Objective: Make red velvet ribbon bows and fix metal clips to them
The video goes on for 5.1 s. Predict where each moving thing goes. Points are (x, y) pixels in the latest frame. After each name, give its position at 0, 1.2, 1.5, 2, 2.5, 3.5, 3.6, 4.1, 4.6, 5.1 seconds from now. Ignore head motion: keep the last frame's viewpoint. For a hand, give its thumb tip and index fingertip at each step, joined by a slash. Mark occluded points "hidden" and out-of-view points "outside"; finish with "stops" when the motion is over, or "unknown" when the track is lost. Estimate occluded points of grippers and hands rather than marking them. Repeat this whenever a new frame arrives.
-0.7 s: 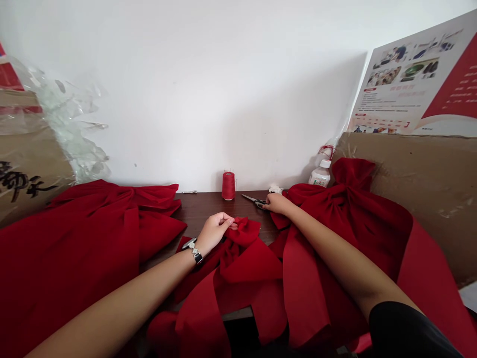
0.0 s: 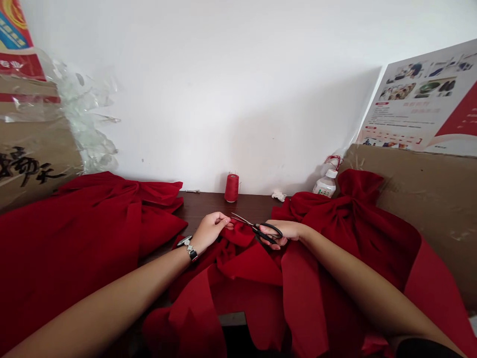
black-handled scissors: (257, 229) (244, 227) (244, 227) (244, 225) (247, 219) (259, 206) stops
right hand: (260, 226)/(268, 243) (239, 229)/(256, 241) (238, 233)/(256, 242) (238, 231)/(254, 241) (241, 221)/(253, 236) (237, 214)/(234, 208) (236, 218)/(234, 215) (232, 219)/(234, 219) stops

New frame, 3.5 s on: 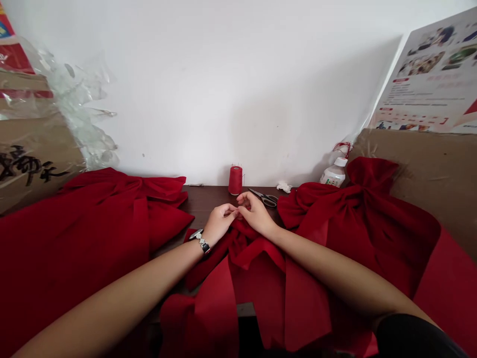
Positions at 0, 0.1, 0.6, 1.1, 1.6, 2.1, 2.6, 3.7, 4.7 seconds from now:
left hand: (241, 210)/(240, 214) (240, 211)/(241, 215) (240, 213)/(240, 214) (240, 214)/(240, 215) (240, 213)/(239, 216) (237, 212)/(238, 214) (233, 210)/(231, 212) (236, 214)/(234, 216) (239, 213)/(239, 218)
right hand: (242, 206)/(239, 200) (241, 210)/(239, 207) (237, 212)/(239, 211) (237, 212)/(240, 212) (237, 211)/(240, 213) (237, 212)/(240, 213) (236, 214)/(239, 215) (242, 213)/(242, 215) (237, 217)/(238, 216)

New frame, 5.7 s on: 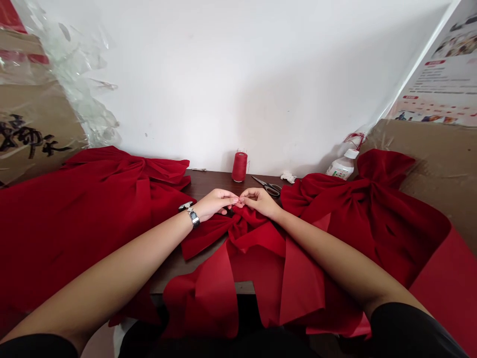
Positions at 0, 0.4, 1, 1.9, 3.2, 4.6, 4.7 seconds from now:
left hand: (242, 200)/(241, 203) (243, 200)/(243, 204) (241, 199)/(242, 202) (237, 199)/(234, 191) (239, 202)/(238, 204) stops

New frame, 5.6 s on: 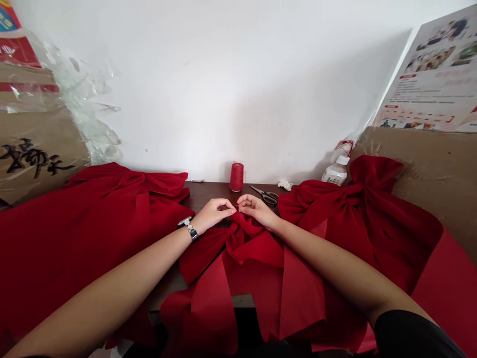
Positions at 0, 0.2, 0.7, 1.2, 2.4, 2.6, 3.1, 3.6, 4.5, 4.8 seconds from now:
left hand: (236, 210)/(234, 214) (235, 211)/(234, 216) (237, 214)/(235, 218) (238, 214)/(236, 218) (240, 211)/(238, 213) (239, 212)/(237, 215) (240, 208)/(236, 211) (236, 207)/(239, 200) (235, 211)/(241, 203) (236, 212)/(240, 204)
right hand: (238, 210)/(239, 203) (237, 210)/(238, 204) (237, 211)/(236, 208) (237, 213)/(237, 210) (239, 212)/(239, 210) (242, 213)/(239, 213) (242, 210)/(242, 209) (237, 212)/(240, 209) (235, 215)/(242, 212) (234, 217)/(246, 211)

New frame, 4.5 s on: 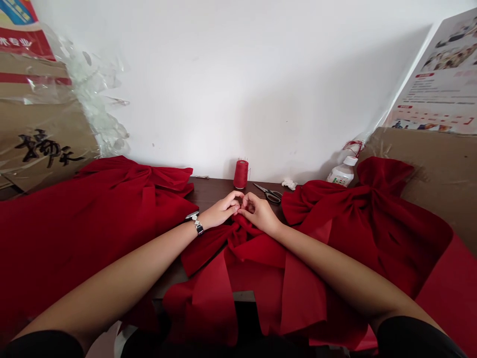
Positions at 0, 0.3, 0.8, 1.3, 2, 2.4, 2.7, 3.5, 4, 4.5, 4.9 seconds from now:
left hand: (239, 208)/(245, 200) (240, 208)/(244, 201) (240, 207)/(241, 200) (239, 206)/(238, 198) (239, 208)/(237, 201) (240, 207)/(237, 206) (241, 205)/(238, 209) (241, 206)/(239, 210) (242, 208)/(240, 211) stops

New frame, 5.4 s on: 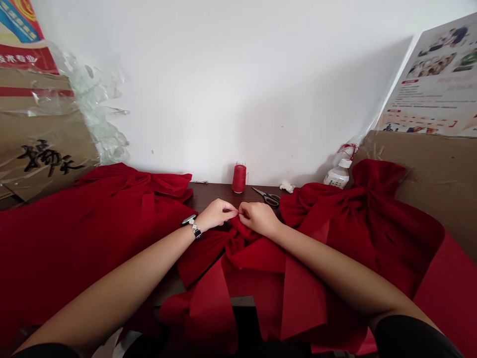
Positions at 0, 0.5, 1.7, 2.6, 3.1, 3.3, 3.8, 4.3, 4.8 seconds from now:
left hand: (239, 214)/(238, 219) (242, 213)/(240, 218) (240, 213)/(239, 218) (238, 216)/(238, 218) (239, 216)/(238, 220) (239, 216)/(238, 220) (239, 218)/(236, 220) (235, 217)/(234, 220) (226, 217)/(227, 220)

